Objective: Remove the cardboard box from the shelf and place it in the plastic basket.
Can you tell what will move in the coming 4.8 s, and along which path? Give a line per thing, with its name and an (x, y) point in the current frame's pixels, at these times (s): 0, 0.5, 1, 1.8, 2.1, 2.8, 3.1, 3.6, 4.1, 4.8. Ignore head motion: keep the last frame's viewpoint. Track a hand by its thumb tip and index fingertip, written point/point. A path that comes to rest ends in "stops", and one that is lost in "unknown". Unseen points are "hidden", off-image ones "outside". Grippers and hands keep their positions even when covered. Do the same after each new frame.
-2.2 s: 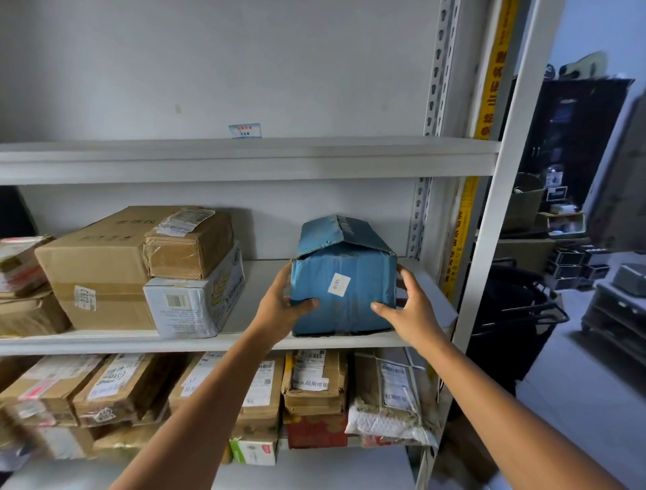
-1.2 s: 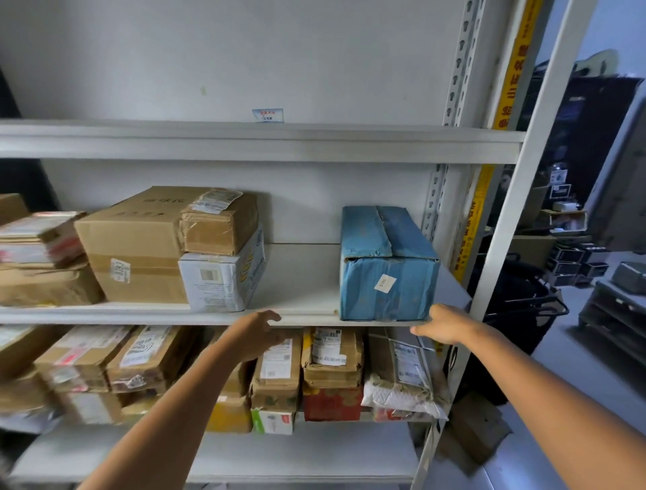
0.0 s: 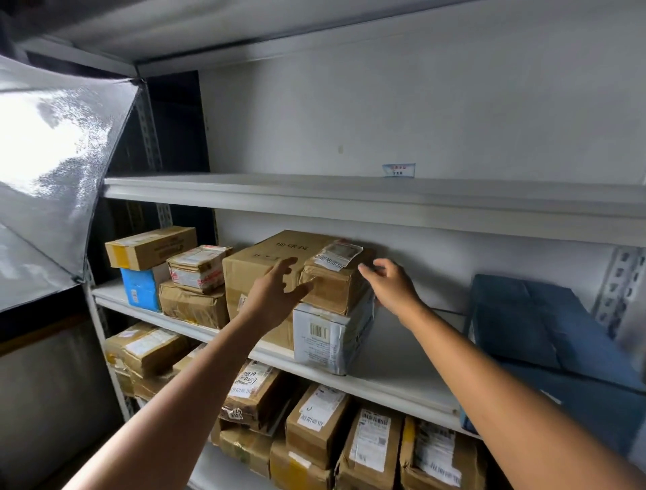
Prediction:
small labeled cardboard box: (337, 275) (337, 277) (341, 281) (108, 381) outside hidden hidden hidden hidden hidden
left hand: (312, 284)/(295, 258) (324, 291)/(305, 266) (329, 286)/(321, 276) (64, 429)/(63, 389) outside unknown
right hand: (358, 265)/(371, 262) (345, 262)/(360, 258) (355, 278)/(358, 270) (115, 407)/(122, 376) outside unknown

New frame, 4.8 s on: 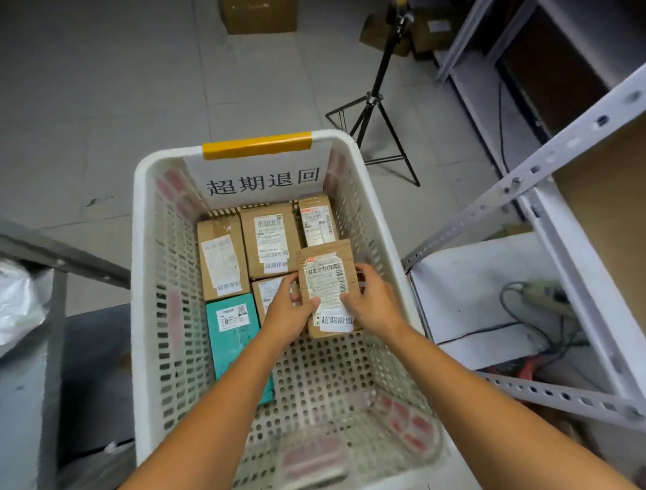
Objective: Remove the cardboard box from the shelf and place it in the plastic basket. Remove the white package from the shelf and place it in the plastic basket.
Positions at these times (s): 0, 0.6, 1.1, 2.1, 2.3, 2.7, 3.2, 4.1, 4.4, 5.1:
small labeled cardboard box: (330, 288) (328, 297) (327, 303) (333, 312) stops
left hand: (317, 301)/(302, 274) (317, 307)/(302, 282) (317, 315)/(302, 292) (275, 281)/(272, 262) (273, 262)/(269, 233) (591, 413)/(521, 274) unknown
right hand: (346, 293)/(348, 269) (344, 304)/(348, 280) (342, 311)/(348, 285) (345, 290)/(348, 273) (397, 276)/(399, 241) unknown

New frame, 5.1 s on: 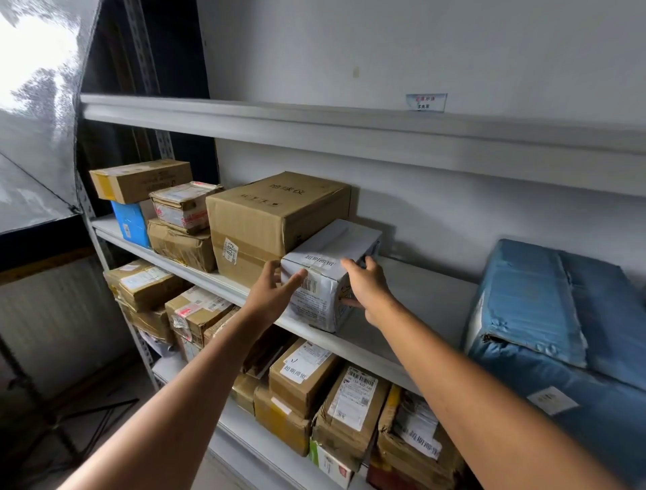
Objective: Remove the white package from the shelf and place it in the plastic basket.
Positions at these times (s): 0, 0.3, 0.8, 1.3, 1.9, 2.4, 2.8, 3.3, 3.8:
white box package: (330, 273) (334, 280) (308, 341) (215, 482) outside outside outside hidden hidden
left hand: (310, 272)/(289, 266) (317, 280)/(295, 271) (277, 338)/(268, 336) (192, 475)/(197, 440) outside outside outside unknown
right hand: (343, 260)/(346, 262) (349, 267)/(352, 268) (331, 336)/(352, 314) (251, 472)/(292, 407) outside/(4, 460) outside outside unknown

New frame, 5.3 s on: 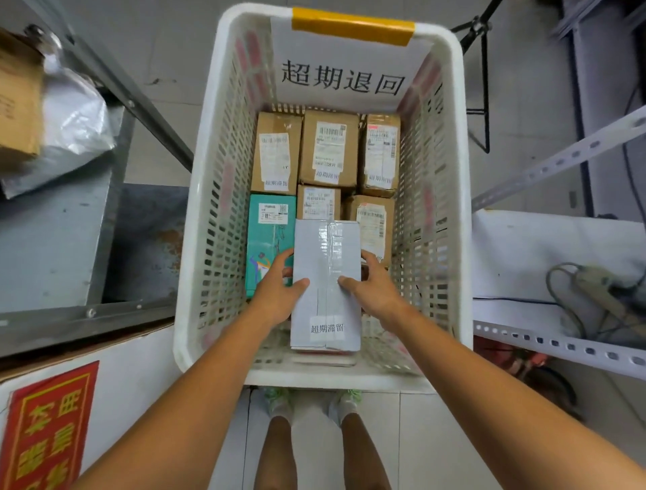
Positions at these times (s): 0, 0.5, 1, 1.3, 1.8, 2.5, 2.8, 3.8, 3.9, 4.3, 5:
white box package: (326, 285) (330, 287) (323, 287) (314, 286) (323, 285) (336, 280) (337, 282) (354, 307) (354, 313) (352, 304) (352, 304)
left hand: (306, 277)/(294, 247) (309, 283)/(296, 251) (303, 282)/(291, 253) (294, 283)/(283, 252) (303, 282)/(282, 246) (308, 276)/(266, 235) (306, 281)/(276, 243) (310, 301)/(295, 293) (310, 303)/(296, 294) (298, 287)/(292, 276) (630, 157)/(595, 76)
right hand: (343, 278)/(352, 252) (346, 284)/(355, 255) (340, 284)/(346, 255) (329, 284)/(336, 257) (339, 280)/(349, 254) (351, 279)/(351, 243) (353, 281)/(352, 245) (363, 294)/(347, 270) (361, 291)/(348, 273) (375, 269)/(374, 251) unknown

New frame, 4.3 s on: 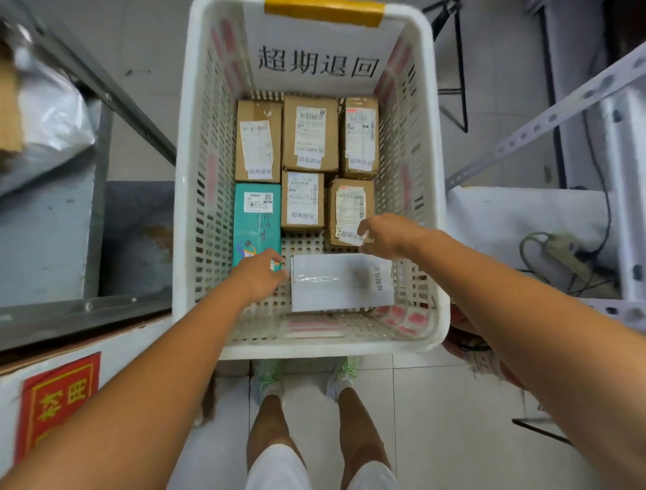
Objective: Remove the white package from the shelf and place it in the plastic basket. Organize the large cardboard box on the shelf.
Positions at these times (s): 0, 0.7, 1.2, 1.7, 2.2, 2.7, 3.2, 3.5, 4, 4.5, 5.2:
left hand: (287, 269)/(280, 259) (523, 119)/(506, 56) unknown
right hand: (358, 247)/(357, 230) outside unknown

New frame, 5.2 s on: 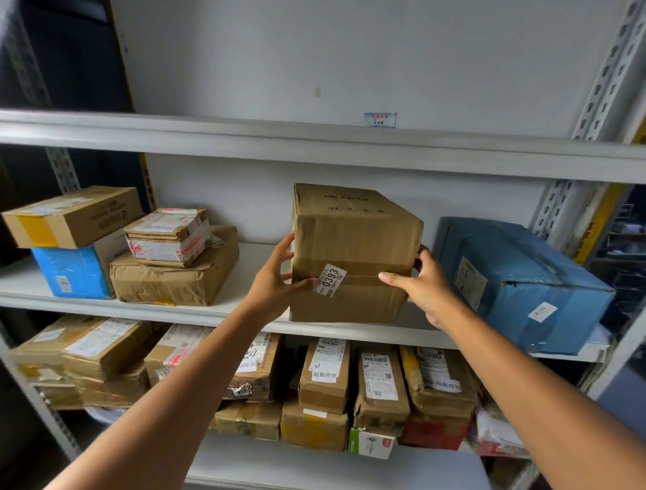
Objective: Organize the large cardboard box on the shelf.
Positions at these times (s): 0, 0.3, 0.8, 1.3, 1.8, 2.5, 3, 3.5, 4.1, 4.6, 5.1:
large cardboard box: (353, 254) (358, 245) (357, 246) (346, 251) (325, 247) (321, 247) (321, 245) (322, 248) (374, 258) (402, 265) (402, 266)
left hand: (322, 283)/(298, 234) (327, 268)/(299, 219) (324, 266)/(297, 210) (311, 269)/(283, 219) (287, 268)/(274, 228) (276, 267)/(265, 228) (276, 263)/(264, 222) (277, 260)/(264, 218) (341, 279)/(320, 240) (371, 294)/(350, 254) (319, 340)/(312, 321)
right hand: (379, 274)/(399, 252) (386, 264)/(407, 239) (391, 269)/(409, 239) (378, 268)/(399, 237) (361, 270)/(388, 241) (347, 271)/(384, 241) (345, 265)/(384, 234) (347, 265)/(386, 236) (412, 278)/(436, 246) (437, 295)/(460, 270) (434, 339)/(451, 339)

